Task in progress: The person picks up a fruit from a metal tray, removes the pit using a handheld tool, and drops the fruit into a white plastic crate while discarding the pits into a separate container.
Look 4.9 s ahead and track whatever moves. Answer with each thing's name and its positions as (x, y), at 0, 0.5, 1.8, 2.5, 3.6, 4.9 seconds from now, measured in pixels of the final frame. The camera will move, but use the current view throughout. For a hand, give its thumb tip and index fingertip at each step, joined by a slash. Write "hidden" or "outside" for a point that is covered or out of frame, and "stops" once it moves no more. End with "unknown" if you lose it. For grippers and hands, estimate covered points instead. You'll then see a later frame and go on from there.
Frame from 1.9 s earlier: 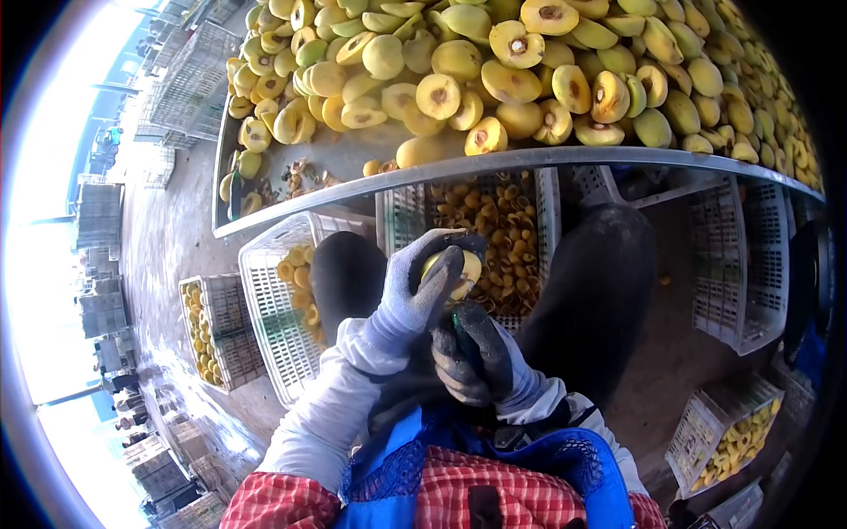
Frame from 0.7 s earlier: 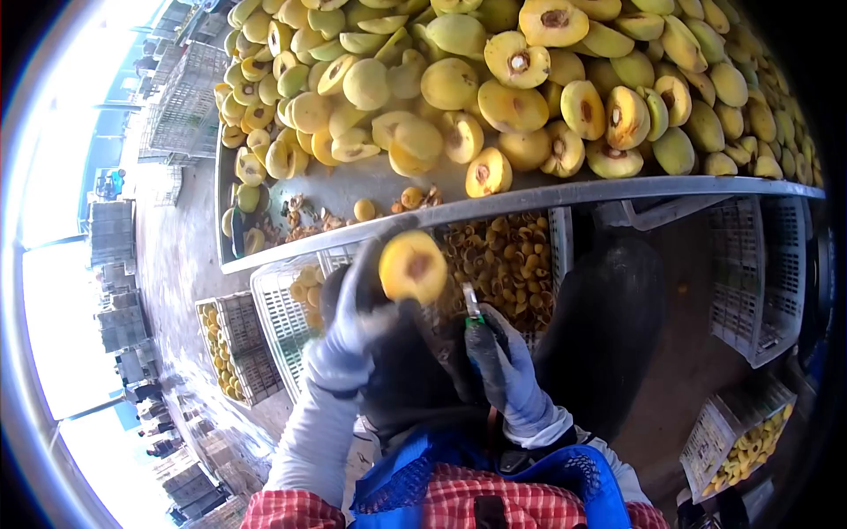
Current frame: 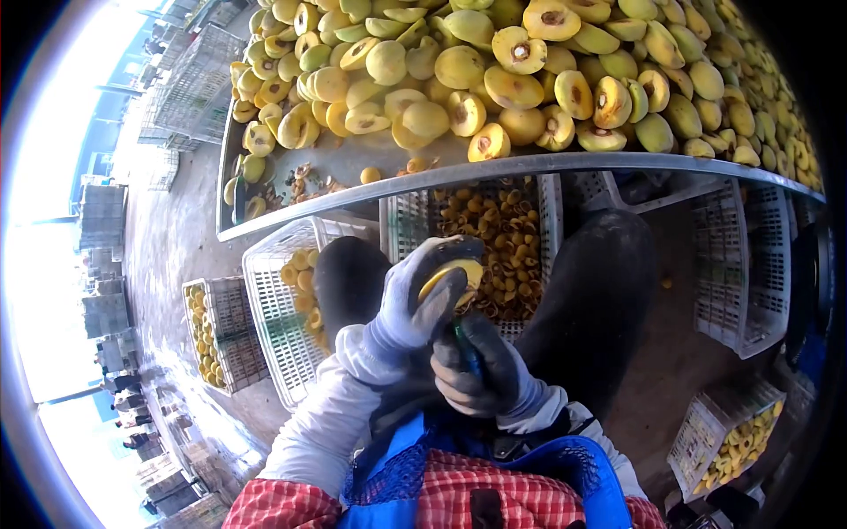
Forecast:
green and blue pitting tool: (462, 336) (460, 300) (485, 306) (463, 326) (492, 293) (501, 306)
yellow peach half: (453, 280) (294, 240) hidden hidden hidden hidden
yellow peach half: (426, 118) (426, 118) (474, 271) (315, 264) hidden hidden
yellow peach half: (410, 135) (410, 135) (410, 135) (410, 135) (470, 258) (480, 264)
left hand: (459, 275)/(467, 247) (309, 236)/(294, 232) (462, 257)/(467, 258) (321, 265)/(305, 253) (476, 243)/(475, 220) (497, 271)/(492, 247)
right hand: (469, 340)/(436, 351) (471, 287)/(448, 323) (475, 319)/(471, 292) (473, 309)/(450, 340) (480, 306)/(486, 290) (488, 318)/(477, 302)

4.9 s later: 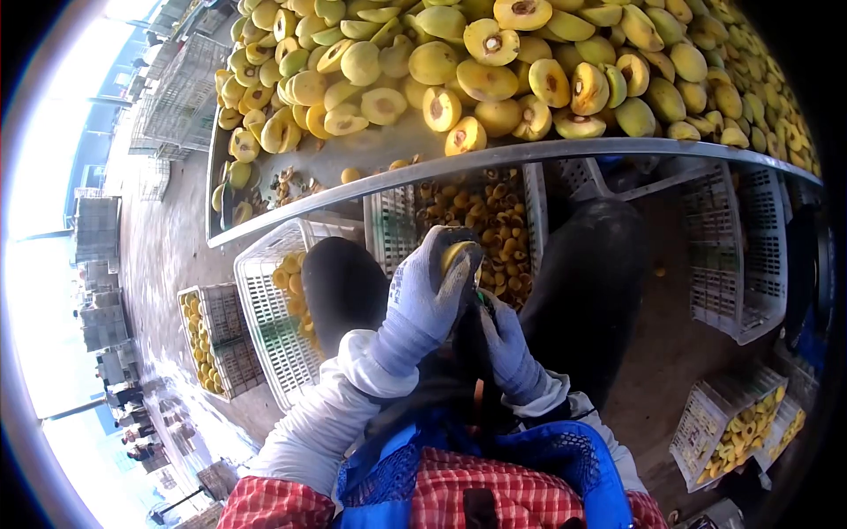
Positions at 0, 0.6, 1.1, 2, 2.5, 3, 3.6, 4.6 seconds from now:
green and blue pitting tool: (482, 299) (457, 327) (434, 321) (441, 284) (452, 276) (467, 257) (447, 298) (429, 341)
yellow peach half: (458, 258) (438, 286) (317, 299) hidden hidden hidden hidden hidden
yellow peach half: hidden hidden hidden hidden hidden (403, 233) (405, 276) (415, 301)
left hand: (472, 263)/(467, 239) (438, 264)/(457, 256) (313, 292)/(311, 275) (371, 19)/outside (360, 90)/(340, 62) (416, 265)/(394, 183) (395, 257)/(403, 241) (409, 283)/(428, 277)
right hand: (469, 312)/(457, 296) (462, 304)/(452, 342) (445, 302)/(425, 338) (420, 293)/(411, 285) (431, 279)/(427, 270) (440, 275)/(436, 259) (432, 306)/(442, 298) (440, 319)/(429, 359)

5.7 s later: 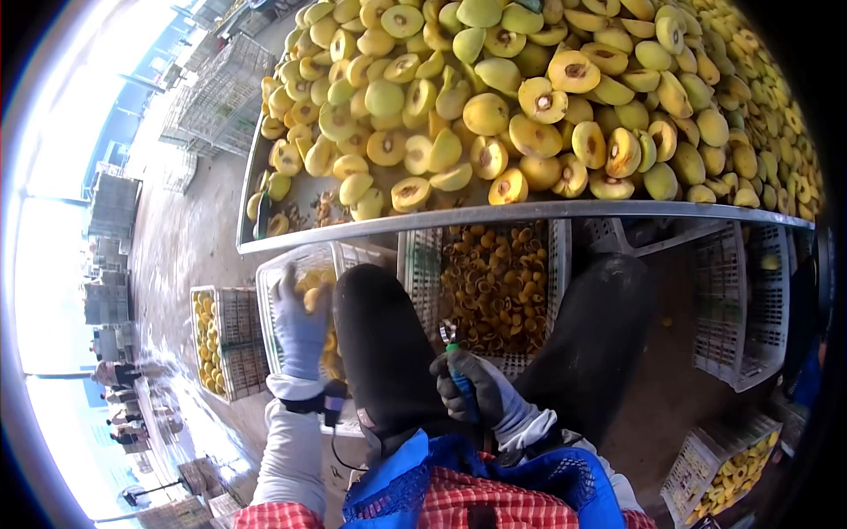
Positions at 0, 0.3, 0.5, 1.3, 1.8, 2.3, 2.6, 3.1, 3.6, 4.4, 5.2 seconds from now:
green and blue pitting tool: (453, 352) (473, 326) (498, 303) (462, 334) (474, 340) (467, 352) (452, 337) (467, 311) (474, 332) (474, 355) (486, 302)
yellow peach half: (410, 193) (416, 183) (419, 197) (442, 305) (461, 315) (352, 315) hidden hidden hidden hidden hidden
yellow peach half: (355, 188) (355, 188) (355, 188) (355, 188) (355, 188) (355, 188) (355, 188) (436, 268) (454, 302) (473, 315) hidden
yellow peach half: (368, 204) (368, 204) (368, 204) (368, 204) (368, 204) (368, 204) (368, 204) (368, 204) (368, 204) (368, 204) (412, 183)
left hand: (331, 285)/(303, 262) (433, 195)/(405, 178) (431, 195)/(418, 178) (425, 293)/(437, 285) (451, 306)/(461, 294) (349, 305)/(343, 300) (355, 213)/(330, 195) (433, 252)/(430, 244) (440, 291)/(445, 284) (447, 302)/(456, 298) (428, 206)/(412, 171)
right hand: (459, 349)/(436, 369) (471, 333)/(456, 339) (487, 316)/(483, 301) (452, 345)/(464, 337) (466, 357)/(459, 360) (480, 335)/(452, 364) (468, 326)/(446, 359) (476, 322)/(459, 324) (458, 341)/(470, 331) (491, 338)/(470, 373) (479, 316)/(468, 321)

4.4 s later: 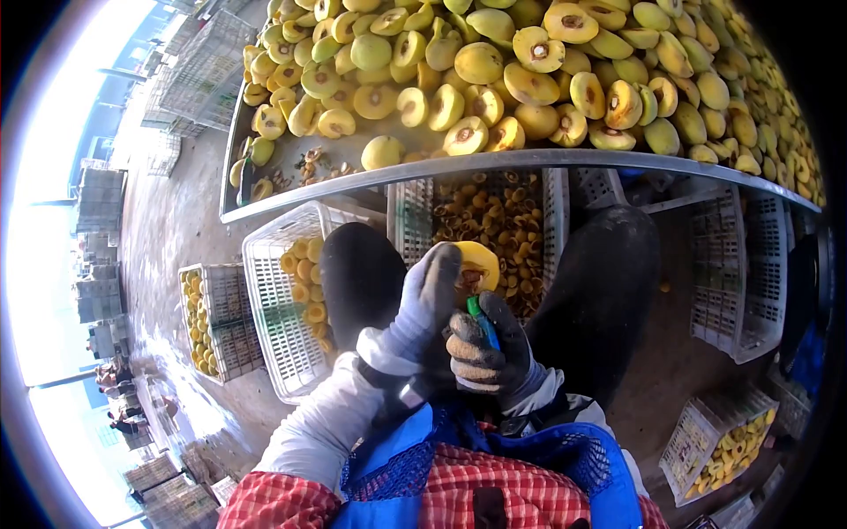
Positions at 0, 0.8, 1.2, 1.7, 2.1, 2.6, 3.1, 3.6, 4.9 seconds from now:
green and blue pitting tool: (475, 309) (485, 253) (477, 265) (494, 284) (488, 288) (489, 298) (492, 297) (489, 302) (461, 265)
yellow peach half: (381, 153) (401, 130) (455, 230) (468, 250) (454, 261) (464, 267) (468, 267) (486, 265) hidden
left hand: (443, 254)/(451, 251) (419, 151)/(401, 119) (446, 228)/(450, 201) (468, 249)/(466, 226) (450, 236)/(459, 229) (459, 250)/(462, 238) (470, 250)/(464, 236) (495, 247)/(498, 237) (367, 17)/(349, 1)
right hand: (492, 291)/(472, 328) (478, 268)/(466, 275) (462, 280)/(470, 267) (479, 301)/(484, 279) (478, 297)/(494, 286) (473, 309)/(479, 289) (483, 306)/(485, 280) (485, 314)/(465, 323) (460, 264)/(449, 289)

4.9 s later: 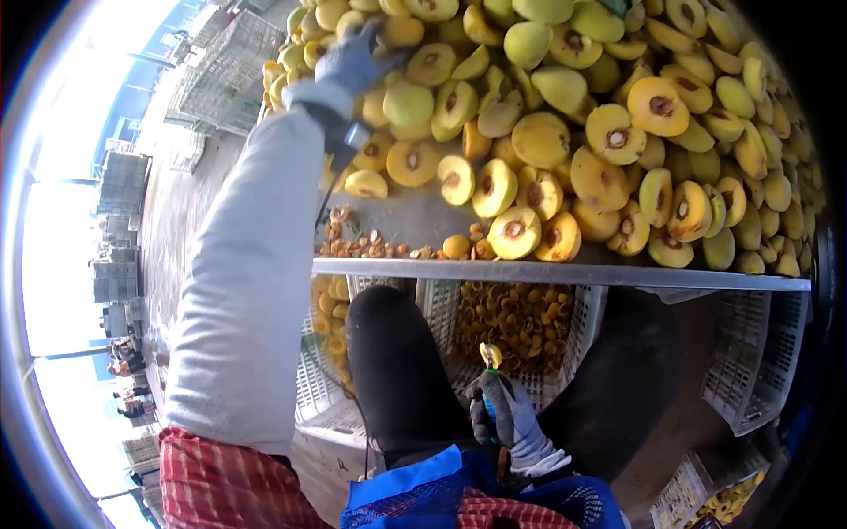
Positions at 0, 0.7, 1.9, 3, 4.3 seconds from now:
green and blue pitting tool: (491, 374) (493, 380) (477, 453) hidden hidden
yellow peach half: hidden (443, 373) (488, 415) hidden hidden
left hand: (405, 53)/(382, 27) (438, 359)/(447, 334) (471, 405)/(492, 404) (385, 233)/(372, 199) (445, 385)/(428, 358)
right hand: (490, 375)/(476, 396) (482, 410)/(471, 408) (494, 437)/(475, 473) (427, 386)/(415, 388) (451, 399)/(442, 395)

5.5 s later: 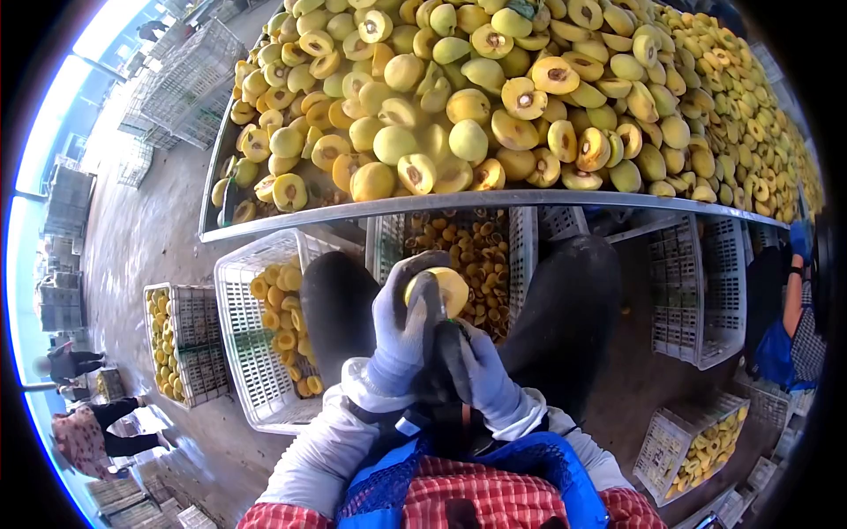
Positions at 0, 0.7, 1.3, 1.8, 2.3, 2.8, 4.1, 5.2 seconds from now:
green and blue pitting tool: (450, 321) (449, 326) (471, 299) (451, 286) (470, 278) (491, 277) (456, 326) (456, 252)
yellow peach half: (438, 291) (287, 268) hidden hidden hidden hidden hidden hidden
yellow peach half: (373, 183) (373, 183) (417, 172) (463, 164) (461, 207) (454, 288) (345, 294) hidden
yellow peach half: (290, 193) (290, 193) (290, 193) (290, 193) (290, 193) (290, 193) (290, 193) (383, 231)
left hand: (428, 281)/(437, 261) (299, 254)/(277, 238) (364, 191)/(341, 162) (451, 190)/(420, 138) (479, 224)/(461, 165) (438, 268)/(446, 266) (337, 292)/(326, 273) (386, 232)/(366, 206)
right hand: (445, 342)/(439, 341) (457, 309)/(446, 342) (482, 289)/(453, 323) (456, 291)/(439, 310) (478, 285)/(457, 302) (475, 292)/(471, 271) (466, 329)/(465, 360) (445, 263)/(441, 254)

